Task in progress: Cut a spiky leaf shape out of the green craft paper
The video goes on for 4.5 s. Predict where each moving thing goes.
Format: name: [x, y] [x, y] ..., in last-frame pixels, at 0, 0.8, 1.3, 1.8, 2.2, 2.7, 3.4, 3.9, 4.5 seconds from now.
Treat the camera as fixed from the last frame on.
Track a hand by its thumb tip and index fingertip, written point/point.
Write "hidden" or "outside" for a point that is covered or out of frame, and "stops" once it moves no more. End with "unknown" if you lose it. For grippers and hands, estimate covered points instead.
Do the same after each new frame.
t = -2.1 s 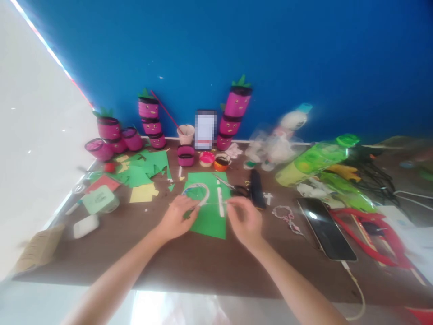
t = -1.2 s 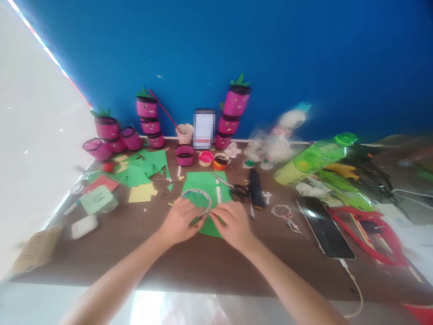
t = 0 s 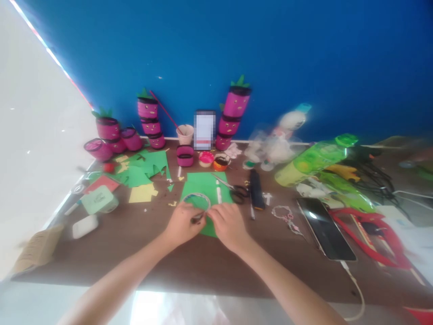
white tape roll: [196, 205] [181, 186] [165, 183] stops
green paper leaf cutout: hidden [204, 194] [204, 194] [202, 201] [203, 204] [202, 209] [203, 210] [203, 213] [203, 217]
left hand: [202, 215]/[201, 223] [173, 185]/[179, 189] [193, 203]/[191, 197] [194, 200]/[187, 197] [200, 208]/[194, 196] [204, 213]/[201, 200] [201, 208]/[194, 199] [204, 214]/[200, 202] [205, 213]/[200, 203]
right hand: [211, 212]/[208, 215] [203, 218]/[197, 199] [209, 214]/[200, 198] [219, 206]/[217, 206] [212, 212]/[210, 211] [210, 211]/[213, 202] [210, 211]/[215, 201] [211, 212]/[214, 201] [211, 211]/[213, 204]

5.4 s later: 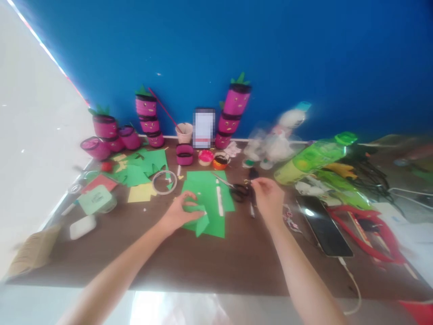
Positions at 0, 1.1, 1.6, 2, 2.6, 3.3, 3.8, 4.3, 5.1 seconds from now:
green paper leaf cutout: [201, 219] [200, 219] [200, 217] [203, 211] [202, 208] [203, 211] stops
left hand: [204, 213]/[194, 202] [203, 210]/[193, 201] [202, 209]/[193, 200] [200, 210]/[195, 199] [205, 214]/[198, 200] [208, 216]/[201, 204] [206, 216]/[201, 204] [207, 217]/[203, 206] [206, 215]/[201, 203]
right hand: [254, 181]/[254, 181] [262, 182]/[260, 182] [257, 182]/[259, 184] [256, 182]/[259, 178] [214, 210]/[213, 210] [213, 212]/[209, 215] [212, 211]/[211, 215] stops

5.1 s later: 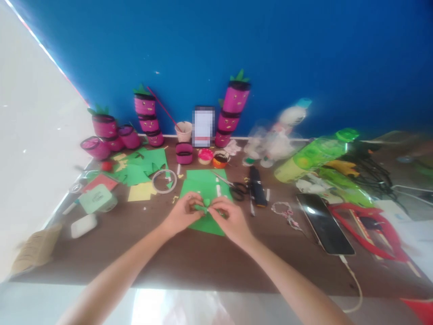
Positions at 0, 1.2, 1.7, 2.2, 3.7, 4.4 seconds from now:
left hand: [206, 214]/[201, 201] [204, 214]/[201, 202] [202, 217]/[203, 205] [202, 218]/[204, 207] [205, 213]/[207, 206] [200, 203]/[196, 206]

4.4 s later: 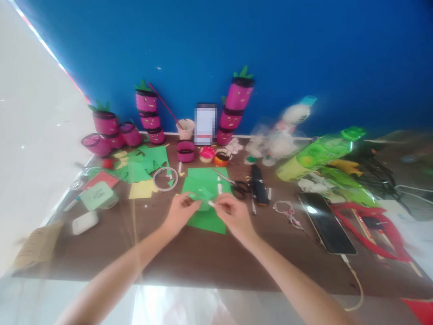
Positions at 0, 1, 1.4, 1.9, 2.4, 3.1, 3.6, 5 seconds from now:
green paper leaf cutout: [203, 200] [205, 209] [205, 209] [205, 208] [205, 207] [202, 202] [203, 199] [214, 194]
left hand: [201, 201]/[198, 204] [205, 210]/[200, 216] [205, 210]/[202, 215] [205, 208]/[193, 213] [205, 208]/[200, 211] [197, 200]/[188, 207] [195, 196]/[188, 204] [175, 163]/[177, 148]
right hand: [214, 204]/[216, 208] [215, 211]/[211, 208] [214, 210]/[211, 212] [214, 210]/[212, 213] [214, 212]/[209, 211] [213, 211]/[212, 212] [214, 212]/[211, 212] [226, 197]/[226, 197]

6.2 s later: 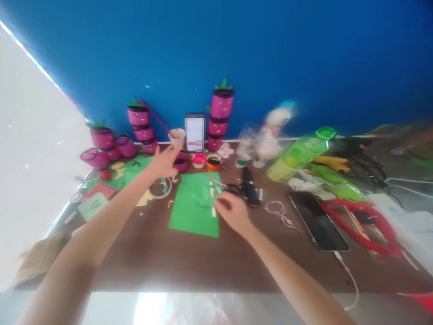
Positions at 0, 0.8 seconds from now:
green paper leaf cutout: [205, 198] [188, 156]
left hand: [173, 168]/[182, 144] [178, 159]/[177, 144]
right hand: [216, 201]/[215, 201] [195, 158]/[196, 158]

